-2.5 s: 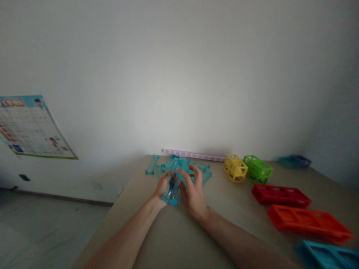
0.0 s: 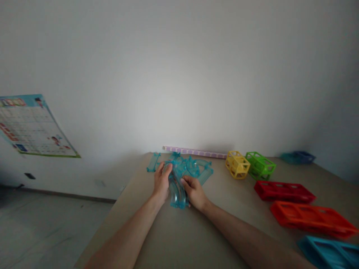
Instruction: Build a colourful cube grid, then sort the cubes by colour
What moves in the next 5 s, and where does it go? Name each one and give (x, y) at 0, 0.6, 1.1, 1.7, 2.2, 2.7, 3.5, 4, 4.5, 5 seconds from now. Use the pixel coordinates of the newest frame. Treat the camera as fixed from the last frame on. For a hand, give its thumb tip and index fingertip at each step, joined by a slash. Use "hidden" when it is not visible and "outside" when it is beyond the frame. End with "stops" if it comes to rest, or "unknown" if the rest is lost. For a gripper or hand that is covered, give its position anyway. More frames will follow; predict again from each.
yellow cube frame block: (237, 164) (237, 164) (237, 164) (237, 164) (237, 164) (237, 164) (237, 164) (243, 161) (238, 165) (245, 165)
green cube frame block: (261, 165) (261, 165) (261, 165) (261, 165) (261, 165) (261, 165) (261, 165) (261, 165) (264, 164) (278, 166)
teal S-shaped track piece: (175, 188) (176, 189) (176, 187) (188, 189) (220, 168) (221, 174) stops
teal S-shaped track piece: (181, 190) (181, 191) (181, 187) (193, 190) (223, 169) (224, 175) stops
teal straight track piece: (205, 176) (205, 176) (200, 181) (197, 179) (195, 177) (193, 178) (203, 177) stops
left hand: (172, 163)/(171, 164) (169, 162)/(169, 163) (165, 162)/(167, 164) (171, 163)/(173, 161) (176, 169)/(176, 166) (176, 176)/(181, 171) (179, 178)/(182, 174) stops
right hand: (179, 178)/(182, 188) (178, 179)/(180, 189) (200, 166)/(199, 171) (184, 177)/(181, 167) (223, 169)/(223, 167) (200, 176)/(200, 172) (218, 165)/(217, 163) (225, 164)/(223, 163) (240, 159)/(239, 158) (247, 160)/(248, 160)

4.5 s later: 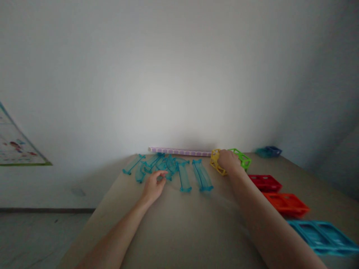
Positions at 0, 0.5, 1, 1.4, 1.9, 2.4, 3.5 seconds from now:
yellow cube frame block: (219, 162) (225, 162) stops
green cube frame block: (241, 159) (252, 161) stops
teal S-shaped track piece: (201, 176) (201, 176) (195, 178) (191, 179) (187, 190) (184, 162) hidden
teal S-shaped track piece: (205, 176) (205, 176) (198, 178) (193, 179) (189, 191) (186, 162) hidden
left hand: (166, 178)/(168, 173) (165, 178)/(168, 173) (167, 180)/(168, 175) (167, 177)/(169, 177) (175, 181)/(176, 178) (167, 179)/(169, 174) (165, 176)/(167, 173)
right hand: (221, 156)/(221, 155) (228, 156)/(228, 156) (182, 174)/(191, 165) (184, 173)/(189, 171) (180, 174)/(180, 177) (186, 156)/(189, 145) (200, 158)/(201, 159)

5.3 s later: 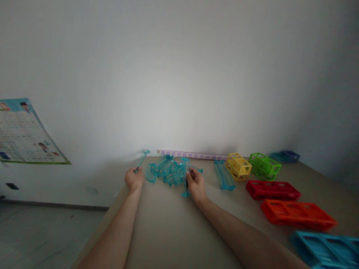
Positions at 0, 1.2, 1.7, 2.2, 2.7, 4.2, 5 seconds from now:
teal straight track piece: (185, 178) (196, 168) (193, 168) (191, 163) (206, 172) (206, 175) (206, 175)
teal straight track piece: (141, 161) (182, 162) (187, 167) (189, 163) (204, 172) (205, 175) (205, 175)
teal curved track piece: hidden hidden hidden hidden (193, 170) (185, 171) (172, 180)
teal curved track piece: hidden hidden hidden hidden hidden (172, 174) (167, 168)
left hand: (140, 166)/(139, 168) (179, 175)/(175, 179) (185, 181)/(181, 182) (183, 178)/(180, 179) (180, 186)/(186, 181) (166, 176)/(167, 170) (160, 172)/(163, 167)
right hand: (186, 171)/(184, 170) (194, 167)/(193, 169) (195, 166)/(192, 167) (192, 160)/(195, 157) (205, 168)/(208, 168) (184, 183)/(180, 174) (184, 177)/(179, 169)

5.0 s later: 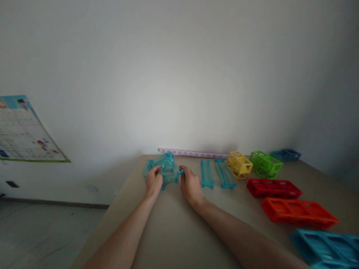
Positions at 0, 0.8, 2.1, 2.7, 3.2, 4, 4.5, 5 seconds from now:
teal curved track piece: (173, 178) (176, 172) (176, 178) (177, 166) (179, 162) (186, 167) stops
teal curved track piece: (168, 166) (172, 169) (171, 178) (172, 166) (173, 165) (172, 173) (169, 167) (178, 164)
left hand: (161, 170)/(164, 166) (177, 179)/(177, 167) (175, 174)/(173, 176) (171, 168)/(170, 164) (171, 168)/(170, 162) (169, 181)/(171, 174) (169, 169)/(166, 166) (159, 172)/(158, 166)
right hand: (185, 175)/(180, 167) (180, 171)/(177, 179) (180, 172)/(180, 180) (178, 175)/(182, 163) (177, 174)/(179, 178) (188, 176)/(188, 175) (170, 182)/(171, 172) (176, 176)/(178, 174)

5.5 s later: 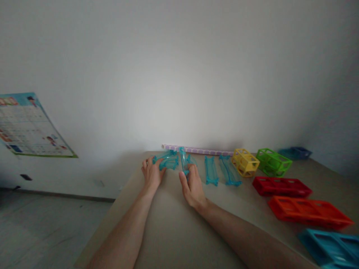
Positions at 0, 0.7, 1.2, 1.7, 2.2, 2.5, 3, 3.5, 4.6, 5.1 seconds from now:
teal curved track piece: (183, 160) (182, 160) (172, 167) (171, 169) (169, 174) (178, 159) (181, 158) (182, 159) (190, 161) (192, 161)
teal curved track piece: hidden (157, 161) (160, 158) (159, 157) (158, 158) (163, 154) (176, 159) (177, 159) (172, 163) (173, 163)
left hand: (164, 167)/(163, 161) (161, 160)/(161, 159) (157, 160)/(155, 160) (153, 160)/(152, 161) (152, 159)/(150, 162) (157, 158)/(159, 160) (177, 166)/(175, 170) (179, 169)/(176, 173) (170, 162)/(174, 165) (171, 163)/(175, 165)
right hand: (182, 172)/(183, 170) (182, 172)/(181, 162) (170, 179)/(171, 168) (168, 181)/(170, 171) (170, 182)/(172, 177) (174, 175)/(178, 161) (176, 173)/(180, 158) (176, 174)/(181, 157) (182, 172)/(183, 164) (186, 175)/(185, 160)

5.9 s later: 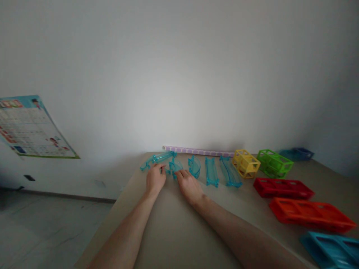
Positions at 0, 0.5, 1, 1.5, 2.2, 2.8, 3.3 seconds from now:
teal curved track piece: (163, 170) (164, 173) (161, 175) (165, 170) (171, 159) (179, 156) (182, 156)
teal straight track piece: (164, 158) (164, 158) (164, 158) (164, 158) (160, 159) (162, 158) (157, 146)
left hand: (163, 168)/(166, 165) (157, 175)/(163, 169) (156, 177)/(158, 175) (159, 169)/(160, 164) (161, 160)/(163, 160) (153, 158)/(153, 157) (150, 156)/(154, 160)
right hand: (180, 177)/(175, 176) (180, 178)/(174, 176) (180, 178)/(174, 176) (173, 179)/(170, 172) (176, 176)/(175, 163) (181, 172)/(181, 163) (182, 171)/(181, 173)

